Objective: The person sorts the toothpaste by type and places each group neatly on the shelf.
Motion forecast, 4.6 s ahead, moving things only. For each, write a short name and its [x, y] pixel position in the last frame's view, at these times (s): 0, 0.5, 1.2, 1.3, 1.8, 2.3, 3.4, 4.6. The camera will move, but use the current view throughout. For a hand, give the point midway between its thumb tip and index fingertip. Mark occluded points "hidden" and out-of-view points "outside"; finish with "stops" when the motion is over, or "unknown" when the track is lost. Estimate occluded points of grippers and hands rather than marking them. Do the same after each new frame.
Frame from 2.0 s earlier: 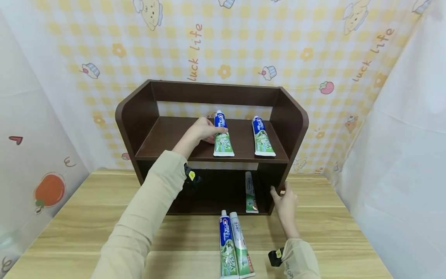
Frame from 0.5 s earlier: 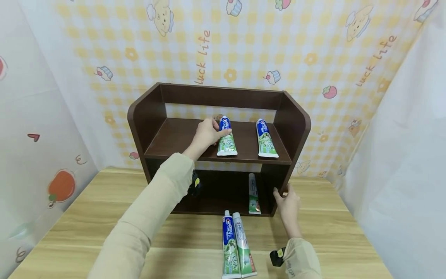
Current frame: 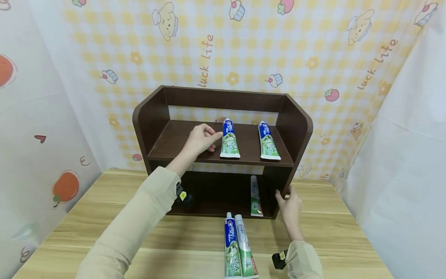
left hand: [215, 134] [208, 152] [210, 185] [211, 190] [212, 202] [213, 213] [222, 233] [230, 242]

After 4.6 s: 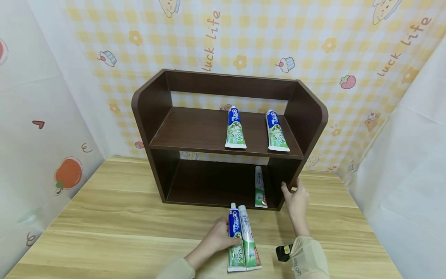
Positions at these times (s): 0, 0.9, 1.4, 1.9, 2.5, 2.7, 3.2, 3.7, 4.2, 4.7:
blue and green Crest toothpaste tube: [236, 238] [236, 239] [235, 237] [233, 234] [231, 228] [231, 226] [229, 225] [227, 220] [223, 214] [221, 211]
left hand: [234, 234] [237, 243] [234, 240] [233, 236] [231, 230] [230, 227] [228, 225] [226, 220] [222, 215] [219, 211]

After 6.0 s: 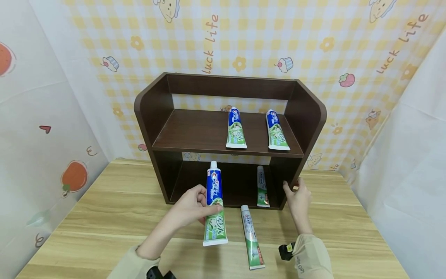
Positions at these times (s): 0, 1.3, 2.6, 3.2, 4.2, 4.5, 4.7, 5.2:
blue and green Crest toothpaste tube: [215, 205] [208, 196] [200, 170] [200, 159] [202, 145] [203, 140] [204, 137] [204, 132]
left hand: [214, 204] [207, 196] [197, 172] [197, 161] [199, 146] [199, 141] [201, 138] [200, 133]

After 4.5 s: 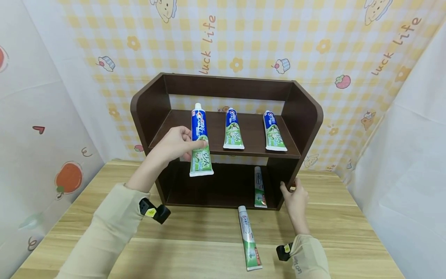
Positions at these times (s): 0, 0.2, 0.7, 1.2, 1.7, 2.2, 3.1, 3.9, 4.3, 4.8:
blue and green Crest toothpaste tube: [200, 141] [201, 138] [201, 133] [202, 125] [201, 123] [200, 125] [198, 129] stops
left hand: [196, 142] [198, 139] [198, 134] [198, 126] [196, 124] [195, 125] [193, 127] [184, 121] [182, 131] [191, 159]

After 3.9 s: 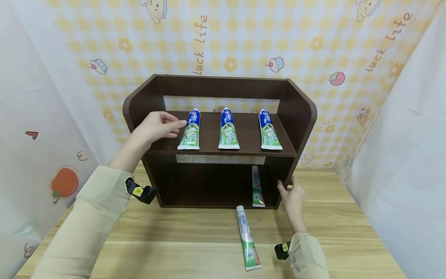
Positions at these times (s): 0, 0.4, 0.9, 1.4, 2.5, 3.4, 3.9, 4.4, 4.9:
left hand: [178, 123] [176, 133] [186, 160] [198, 177] [207, 197] [212, 205] [213, 207] [212, 212] [218, 217]

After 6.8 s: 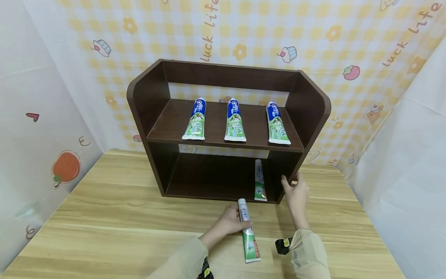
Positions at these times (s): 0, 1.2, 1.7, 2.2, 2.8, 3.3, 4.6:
silver and green toothpaste tube: [248, 231] [246, 230] [245, 230] [239, 228] [233, 218] [229, 207] [226, 185]
left hand: [243, 218] [247, 229] [247, 229] [239, 228] [232, 218] [228, 206] [222, 179]

